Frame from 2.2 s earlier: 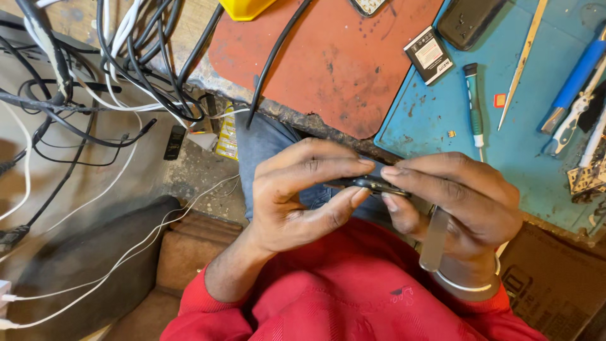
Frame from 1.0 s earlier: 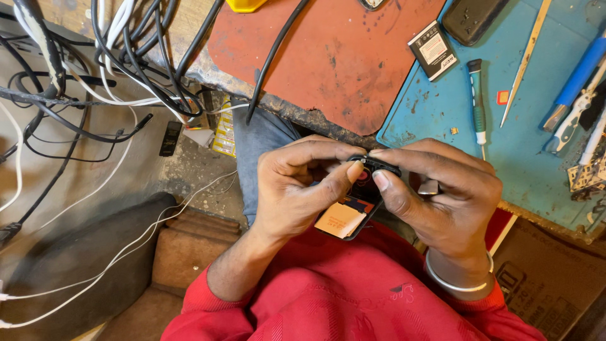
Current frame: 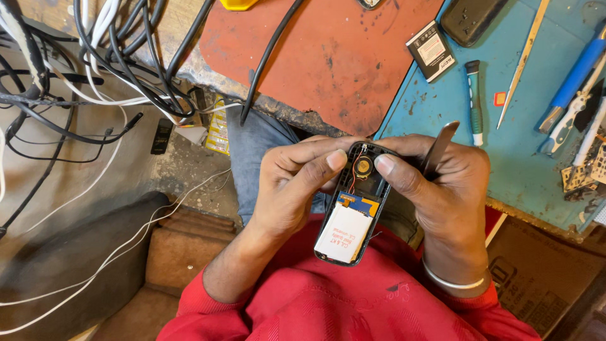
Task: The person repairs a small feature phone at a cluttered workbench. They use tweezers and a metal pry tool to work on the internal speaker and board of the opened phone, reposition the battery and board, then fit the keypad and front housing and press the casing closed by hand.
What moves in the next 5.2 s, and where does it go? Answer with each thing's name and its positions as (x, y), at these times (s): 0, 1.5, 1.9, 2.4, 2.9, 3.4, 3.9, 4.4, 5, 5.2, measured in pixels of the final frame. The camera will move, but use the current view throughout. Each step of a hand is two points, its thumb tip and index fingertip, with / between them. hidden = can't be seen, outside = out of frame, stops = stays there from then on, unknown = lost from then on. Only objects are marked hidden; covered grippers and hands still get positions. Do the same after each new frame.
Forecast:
opened black feature phone: (355, 205) (350, 291) (352, 264) (328, 224) (322, 216) (309, 223) (311, 249) (299, 249) (288, 223) (299, 231)
curved metal tweezers: (436, 154) (408, 272) (409, 247) (378, 198) (373, 184) (357, 199) (360, 209) (348, 214) (322, 195) (345, 199)
left hand: (337, 157)/(356, 144) (342, 269)/(339, 249) (342, 238)/(341, 222) (320, 197)/(327, 182) (315, 193)/(321, 173) (305, 197)/(311, 182) (316, 227)/(318, 212) (302, 226)/(307, 212) (288, 203)/(290, 190) (297, 220)/(301, 197)
right hand: (386, 161)/(379, 148) (371, 261)/(373, 244) (374, 239)/(372, 220) (346, 198)/(346, 182) (340, 187)/(339, 173) (324, 198)/(328, 183) (328, 220)/(334, 209) (317, 221)/(323, 213) (297, 198)/(305, 190) (314, 203)/(321, 195)

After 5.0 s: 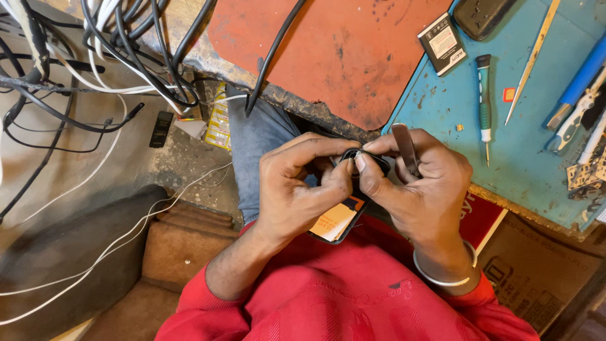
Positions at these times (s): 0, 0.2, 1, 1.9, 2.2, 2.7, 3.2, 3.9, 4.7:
opened black feature phone: (347, 198) (365, 209) outside outside outside outside outside outside outside
curved metal tweezers: (406, 153) (443, 159) outside outside outside outside outside outside outside
left hand: (347, 168)/(352, 147) (364, 192)/(371, 157) outside outside outside outside outside outside outside
right hand: (363, 159)/(375, 148) (390, 167)/(400, 155) outside/(586, 340) outside outside outside outside outside outside

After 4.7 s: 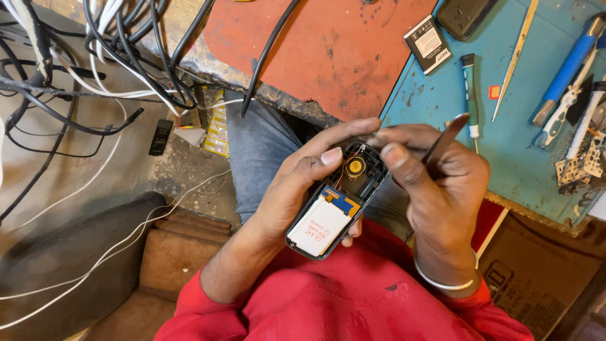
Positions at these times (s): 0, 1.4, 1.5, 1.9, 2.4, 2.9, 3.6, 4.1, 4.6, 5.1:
opened black feature phone: (338, 201) (248, 146) (248, 143) (246, 139) (245, 137) (250, 139) (247, 164) (258, 168) (253, 183) (243, 182)
curved metal tweezers: (441, 147) (296, 130) (295, 126) (293, 122) (297, 119) (311, 124) (290, 151) (319, 155) (303, 172) (292, 173)
left hand: (330, 153)/(367, 129) (240, 111)/(269, 104) (239, 109)/(269, 102) (236, 105)/(267, 97) (235, 105)/(264, 92) (238, 109)/(262, 94) (230, 134)/(254, 119) (241, 141)/(265, 123) (244, 167)/(259, 140) (229, 175)/(249, 138)
right hand: (396, 148)/(391, 140) (265, 128)/(278, 113) (264, 125)/(277, 110) (264, 120)/(276, 106) (273, 116)/(287, 102) (299, 120)/(319, 96) (274, 148)/(283, 137) (302, 151)/(309, 144) (288, 164)/(293, 157) (277, 168)/(287, 157)

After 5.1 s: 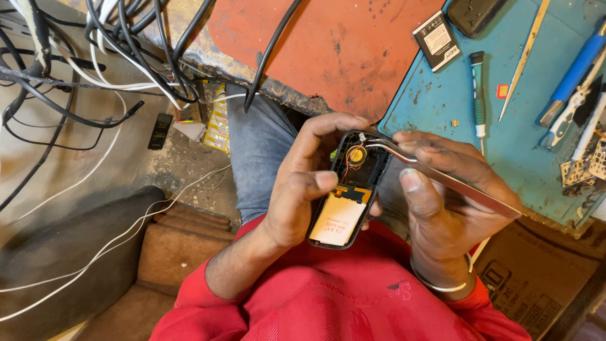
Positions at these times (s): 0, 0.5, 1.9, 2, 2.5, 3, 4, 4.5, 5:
opened black feature phone: (350, 189) (359, 156) (383, 156) (381, 154) (373, 152) (368, 150) (359, 142) (353, 145) (357, 152)
curved metal tweezers: (443, 178) (437, 163) (434, 201) (432, 198) (445, 150) (446, 150) (446, 160) (435, 171) (450, 166)
left hand: (336, 178)/(355, 125) (329, 127)/(352, 91) (349, 138)/(359, 97) (349, 136)/(356, 96) (339, 137)/(350, 89) (364, 144)/(345, 90) (354, 134)/(336, 102) (346, 139)/(327, 98) (351, 147)/(330, 106)
right hand: (414, 171)/(433, 154) (402, 152)/(421, 135) (402, 178)/(413, 168) (401, 175)/(412, 165) (426, 154)/(428, 134) (429, 154)/(435, 133) (411, 148)/(428, 130) (390, 150)/(411, 135) (404, 149)/(419, 136)

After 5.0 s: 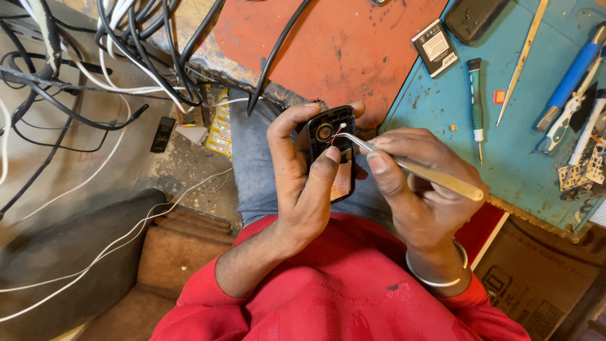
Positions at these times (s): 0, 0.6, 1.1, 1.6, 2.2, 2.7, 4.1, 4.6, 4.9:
opened black feature phone: (337, 153) (344, 170) (341, 170) (339, 173) (345, 177) (338, 176) (404, 220) (428, 252) (385, 267)
curved metal tweezers: (412, 166) (432, 144) (438, 144) (449, 153) (442, 166) (443, 147) (502, 201) (525, 207) (467, 231)
left hand: (332, 150)/(314, 114) (331, 167)/(318, 120) (330, 161)/(317, 114) (334, 160)/(313, 115) (339, 165)/(319, 122) (330, 166)/(310, 115) (409, 209)/(406, 203) (422, 251)/(414, 191) (377, 251)/(378, 198)
right hand: (374, 151)/(387, 140) (395, 149)/(395, 137) (401, 141)/(403, 130) (414, 149)/(417, 132) (400, 160)/(417, 143) (413, 146)/(415, 135) (434, 215)/(473, 206) (463, 222)/(495, 205) (407, 239)/(437, 234)

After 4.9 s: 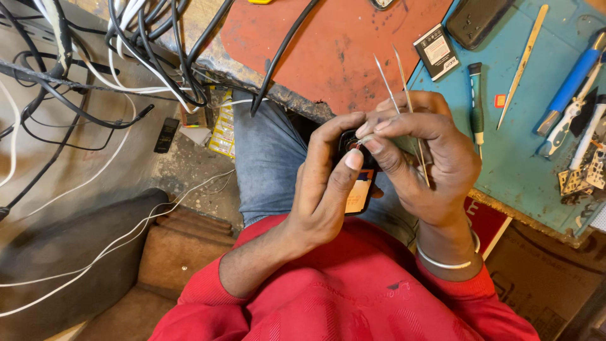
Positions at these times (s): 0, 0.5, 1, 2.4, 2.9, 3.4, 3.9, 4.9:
opened black feature phone: (358, 170) (295, 170) (284, 156) (325, 158) (343, 152) (337, 145) (332, 152) (342, 145)
curved metal tweezers: (407, 121) (342, 115) (367, 128) (379, 113) (409, 114) (399, 102) (389, 103) (380, 135)
left hand: (351, 156)/(353, 119) (283, 148)/(282, 100) (272, 133)/(283, 95) (313, 148)/(333, 121) (338, 141)/(344, 115) (334, 133)/(340, 104) (324, 137)/(332, 109) (324, 137)/(345, 103)
right hand: (369, 136)/(387, 123) (293, 138)/(319, 123) (347, 136)/(362, 90) (374, 110)/(386, 101) (400, 112)/(417, 104) (391, 99)/(410, 93) (379, 98)/(398, 90) (346, 127)/(356, 128)

